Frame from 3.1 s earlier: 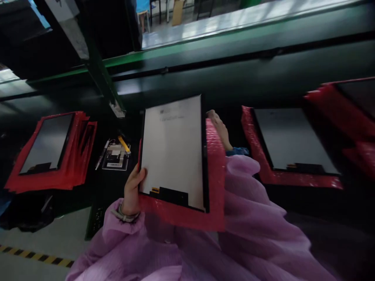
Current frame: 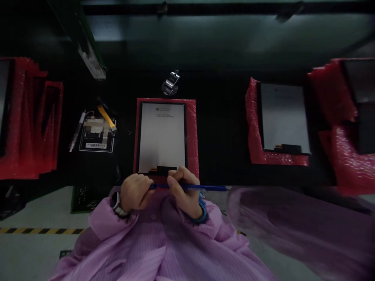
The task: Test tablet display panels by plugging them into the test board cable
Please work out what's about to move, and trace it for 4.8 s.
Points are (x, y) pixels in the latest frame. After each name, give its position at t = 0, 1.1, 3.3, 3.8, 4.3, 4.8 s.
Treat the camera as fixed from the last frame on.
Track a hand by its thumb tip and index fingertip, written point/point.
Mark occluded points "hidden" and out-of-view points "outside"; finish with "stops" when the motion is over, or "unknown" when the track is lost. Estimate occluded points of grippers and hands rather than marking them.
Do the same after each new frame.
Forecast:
red bubble wrap sleeve: (166, 143) (166, 143) hidden outside stops
blue pen: (189, 187) (212, 135) (154, 112) (128, 105) stops
red bubble wrap sleeve: (277, 124) (277, 124) (277, 124) (277, 124) (277, 124) (270, 122)
left hand: (153, 190)/(154, 188) (163, 183)/(156, 158) unknown
right hand: (168, 176)/(179, 189) (185, 130)/(173, 131) (159, 121)/(153, 110) (161, 83)/(168, 64) (185, 95)/(190, 80) (250, 148)/(254, 146)

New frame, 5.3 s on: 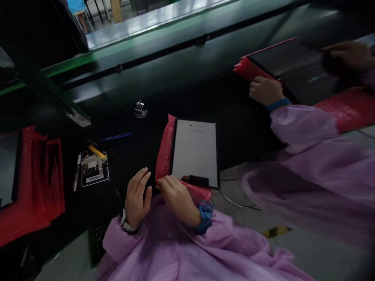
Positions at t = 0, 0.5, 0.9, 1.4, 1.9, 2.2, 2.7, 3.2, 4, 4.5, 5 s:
tablet display panel: (195, 153) (178, 165) (180, 165) (171, 158) (154, 153) (160, 155) (149, 148) (147, 151) stops
red bubble wrap sleeve: (185, 159) (171, 174) (171, 177) (151, 154) stops
orange and black ribbon cable: (105, 158) (105, 158) (105, 158) (105, 158) (105, 158) (105, 158) (105, 158) (105, 158) (105, 159) (103, 159) (109, 149)
left hand: (148, 186)/(151, 173) (151, 181)/(147, 172) (145, 181)/(146, 173) (140, 187)/(144, 173) (141, 190)/(127, 168) (146, 193)/(134, 170) (131, 185)/(125, 163) (121, 204)/(125, 192) (124, 187)/(128, 179) (119, 184)/(125, 179) (123, 188)/(128, 181)
right hand: (159, 184)/(157, 188) (199, 179)/(205, 179) (202, 183)/(205, 184) (201, 171)/(201, 168) (177, 163)/(177, 161) (185, 166)/(185, 164) (172, 157)/(172, 154) (172, 158)/(175, 156) (129, 189)/(126, 181) (135, 181)/(125, 175) (139, 162)/(139, 165)

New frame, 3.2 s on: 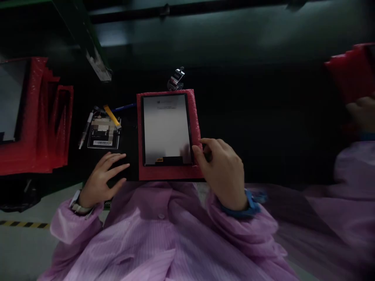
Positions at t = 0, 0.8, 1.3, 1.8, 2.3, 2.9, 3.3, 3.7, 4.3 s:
orange and black ribbon cable: (119, 126) (118, 124) (117, 124) (127, 113) (140, 121) (145, 123) (143, 124) stops
left hand: (122, 174)/(129, 164) (129, 159)/(135, 153) (125, 155)/(132, 151) (129, 160)/(136, 155) (159, 167)/(161, 160) (159, 168)/(161, 164) stops
right hand: (194, 147)/(196, 146) (134, 164)/(133, 154) (143, 157)/(133, 147) (153, 139)/(151, 142) (159, 149)/(164, 148) (158, 150)/(169, 148) (162, 153)/(170, 152) stops

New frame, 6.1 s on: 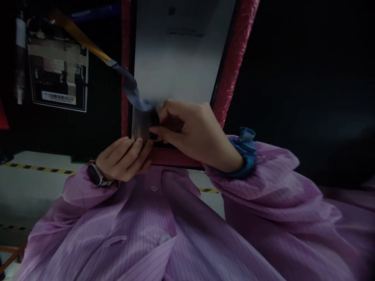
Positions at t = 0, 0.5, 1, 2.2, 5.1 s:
orange and black ribbon cable: (117, 67) (124, 71) (111, 71) (111, 71) hidden
left hand: (148, 158)/(156, 147) (146, 151)/(153, 140) (144, 151)/(155, 140) (87, 113)/(81, 90) outside/(14, 22)
right hand: (153, 131)/(162, 131) (156, 117)/(164, 112) (194, 68)/(192, 68) (197, 74)/(190, 64) (119, 122)/(140, 67)

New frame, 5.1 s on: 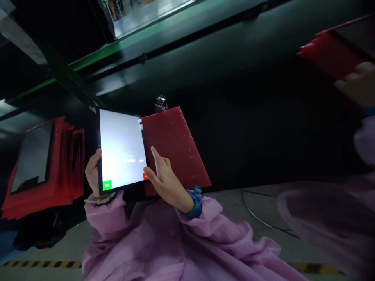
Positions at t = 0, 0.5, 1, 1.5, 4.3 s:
tablet display panel: (122, 151) (130, 145) (138, 147) hidden hidden
left hand: (101, 149)/(112, 148) (106, 156)/(118, 150) (113, 160)/(120, 155) unknown
right hand: (144, 167)/(149, 147) (148, 171)/(162, 135) (129, 161)/(125, 144) (154, 169)/(153, 158) (148, 115)/(146, 125)

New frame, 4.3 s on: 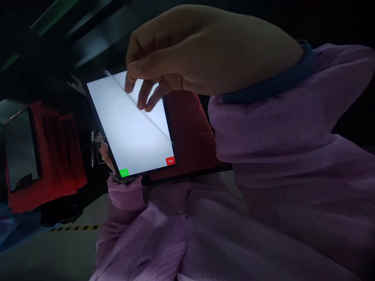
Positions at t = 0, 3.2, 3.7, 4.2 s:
tablet display panel: hidden (139, 119) (135, 122) (162, 129)

